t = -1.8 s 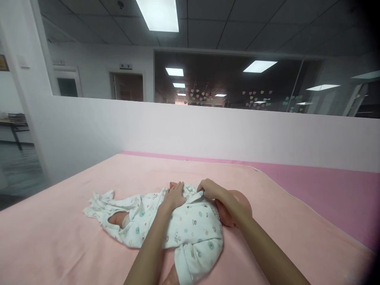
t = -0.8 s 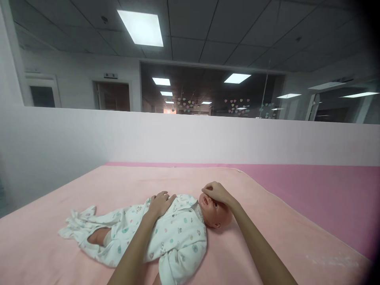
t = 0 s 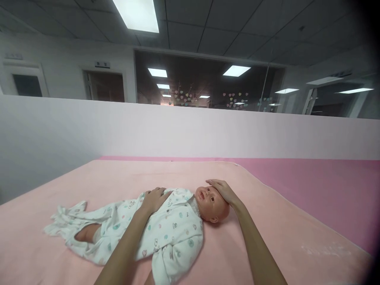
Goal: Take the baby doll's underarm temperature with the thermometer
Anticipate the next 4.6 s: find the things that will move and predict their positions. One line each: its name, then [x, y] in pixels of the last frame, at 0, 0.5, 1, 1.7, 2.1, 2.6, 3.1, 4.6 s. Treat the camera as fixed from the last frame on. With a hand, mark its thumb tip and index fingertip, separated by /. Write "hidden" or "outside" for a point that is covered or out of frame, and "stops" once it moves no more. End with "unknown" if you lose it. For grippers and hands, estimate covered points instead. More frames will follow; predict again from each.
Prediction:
left hand: [171, 192]/[168, 191] [171, 192]/[169, 192] [170, 191]/[168, 191] [170, 191]/[168, 191] [170, 191]/[168, 190] [170, 191]/[168, 191] [170, 191]/[168, 191] [177, 188]/[178, 193]
right hand: [210, 180]/[205, 181] [210, 181]/[205, 187] [209, 182]/[206, 187] [210, 182]/[206, 187] [210, 182]/[206, 186] [210, 181]/[210, 173] [210, 183]/[206, 187] [171, 194]/[171, 190]

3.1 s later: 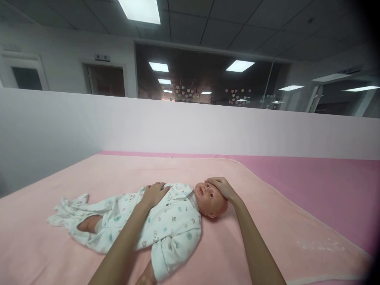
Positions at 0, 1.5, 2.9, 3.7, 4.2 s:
glass thermometer with blue end: hidden hidden [199, 187] [236, 237] [234, 235]
left hand: [169, 186]/[168, 186] [176, 184]/[178, 188] [172, 189]/[175, 183] [188, 197]/[190, 198] [181, 188]/[184, 189]
right hand: [209, 179]/[205, 183] [170, 189]/[170, 186] [218, 194]/[217, 187] [242, 254]/[241, 250] [184, 197]/[182, 199]

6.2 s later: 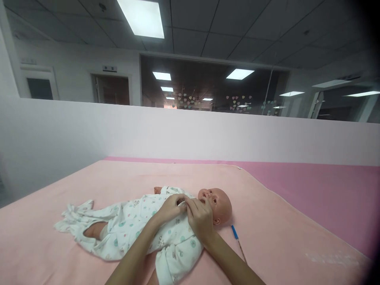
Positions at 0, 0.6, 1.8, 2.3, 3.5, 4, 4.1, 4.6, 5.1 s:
left hand: [185, 207]/[193, 203] [185, 198]/[190, 202] [185, 202]/[189, 200] [190, 206]/[193, 202] [186, 203]/[191, 200] [185, 203]/[190, 197] [186, 202]/[190, 198] [188, 202]/[190, 202] [187, 205]/[189, 202]
right hand: [190, 203]/[185, 201] [190, 206]/[184, 205] [189, 209]/[183, 210] [191, 205]/[187, 198] [190, 204]/[184, 200] [192, 207]/[183, 199] [192, 206]/[185, 198] [192, 206]/[187, 198] [189, 206]/[188, 196]

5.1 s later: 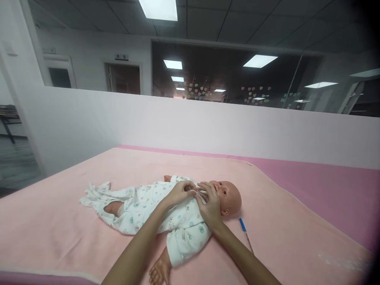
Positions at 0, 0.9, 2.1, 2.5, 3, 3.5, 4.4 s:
left hand: [195, 193]/[197, 191] [194, 197]/[200, 195] [191, 192]/[197, 194] [192, 193]/[197, 196] [185, 195]/[187, 196] [180, 191]/[181, 193] [181, 191]/[184, 192]
right hand: [198, 194]/[197, 186] [200, 194]/[195, 189] [201, 197]/[195, 190] [201, 194]/[195, 191] [196, 197]/[190, 194] [184, 196]/[183, 196] [185, 197]/[182, 197]

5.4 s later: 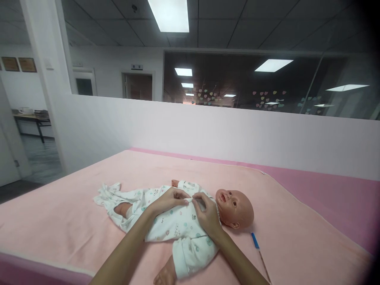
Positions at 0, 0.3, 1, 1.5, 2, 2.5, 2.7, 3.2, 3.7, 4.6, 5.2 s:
left hand: [190, 203]/[193, 200] [189, 204]/[192, 202] [189, 201]/[189, 202] [189, 201]/[191, 199] [176, 204]/[177, 205] [174, 205]/[175, 209] [175, 201]/[176, 204] [176, 202]/[177, 205] [176, 199]/[179, 198] [173, 211]/[178, 206] [173, 210]/[179, 206]
right hand: [196, 200]/[193, 200] [196, 201]/[193, 202] [197, 201]/[191, 201] [189, 206]/[188, 203] [192, 206]/[190, 208] [173, 212]/[176, 211] [176, 217]/[174, 212] [179, 205]/[178, 207] [177, 205]/[177, 206] [181, 208]/[175, 210] [178, 206]/[176, 206]

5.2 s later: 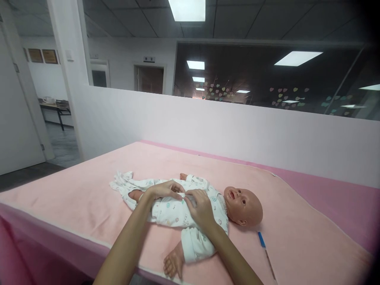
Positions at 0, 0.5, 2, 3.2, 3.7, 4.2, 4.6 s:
glass thermometer with blue end: [267, 255] [267, 255] [267, 255] [267, 255] [295, 251] [322, 247] [211, 192]
left hand: [182, 200]/[188, 197] [181, 199]/[187, 197] [182, 197]/[186, 194] [185, 194]/[185, 196] [189, 179]/[188, 180] [202, 196]/[201, 199] [193, 191]/[197, 194]
right hand: [187, 197]/[185, 196] [190, 196]/[187, 191] [185, 201]/[185, 199] [270, 246]/[272, 242] unknown

